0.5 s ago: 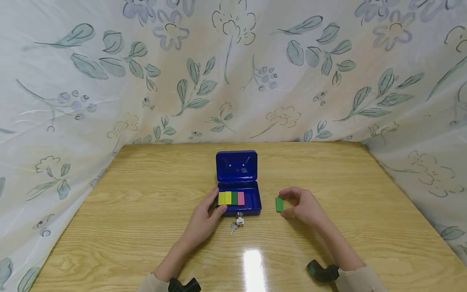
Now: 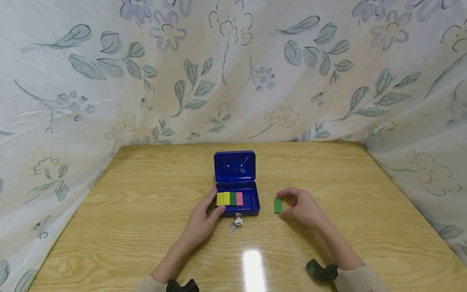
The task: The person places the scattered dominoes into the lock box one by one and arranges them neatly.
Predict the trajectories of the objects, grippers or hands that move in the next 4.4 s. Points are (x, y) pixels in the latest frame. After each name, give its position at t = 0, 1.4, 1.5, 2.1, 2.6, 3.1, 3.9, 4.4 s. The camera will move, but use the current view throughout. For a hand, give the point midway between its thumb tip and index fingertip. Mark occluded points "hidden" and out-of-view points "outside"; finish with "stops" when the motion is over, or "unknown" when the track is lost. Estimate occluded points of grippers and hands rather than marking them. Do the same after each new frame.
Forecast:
green domino: (278, 206) (279, 203) (279, 202) (279, 200) (278, 199) (277, 198) (274, 198) (265, 194)
right hand: (280, 206) (282, 202) (281, 202) (281, 199) (280, 199) (279, 199) (276, 199) (266, 195)

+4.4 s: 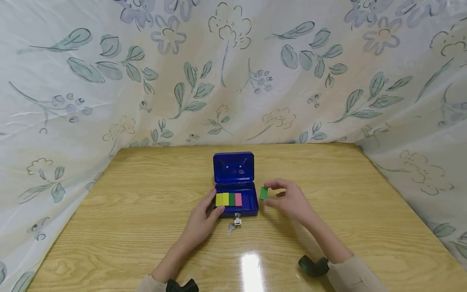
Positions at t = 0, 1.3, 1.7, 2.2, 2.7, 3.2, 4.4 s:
green domino: (263, 194) (246, 197) stops
right hand: (265, 195) (246, 198) stops

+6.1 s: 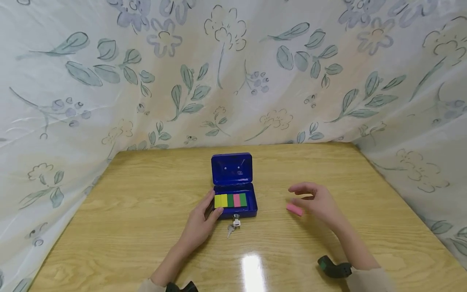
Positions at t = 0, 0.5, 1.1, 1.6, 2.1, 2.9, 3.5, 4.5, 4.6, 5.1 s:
pink domino: (295, 209) (295, 209) (295, 209) (294, 210) (293, 211) (293, 211) (292, 211) (292, 202) stops
right hand: (292, 196) (296, 203) (296, 208) (295, 211) (294, 212) (294, 212) (294, 210) (293, 202) stops

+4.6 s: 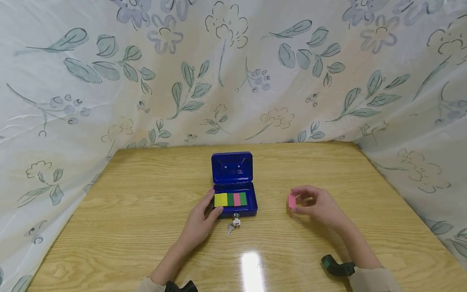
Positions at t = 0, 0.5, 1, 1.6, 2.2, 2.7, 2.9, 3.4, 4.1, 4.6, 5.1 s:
pink domino: (292, 201) (291, 199) (288, 199) (278, 199) (268, 196) (258, 195) (255, 196) (247, 196) (245, 196) (246, 197) (249, 197)
right hand: (294, 202) (293, 199) (289, 199) (279, 200) (268, 196) (259, 195) (256, 196) (248, 198) stops

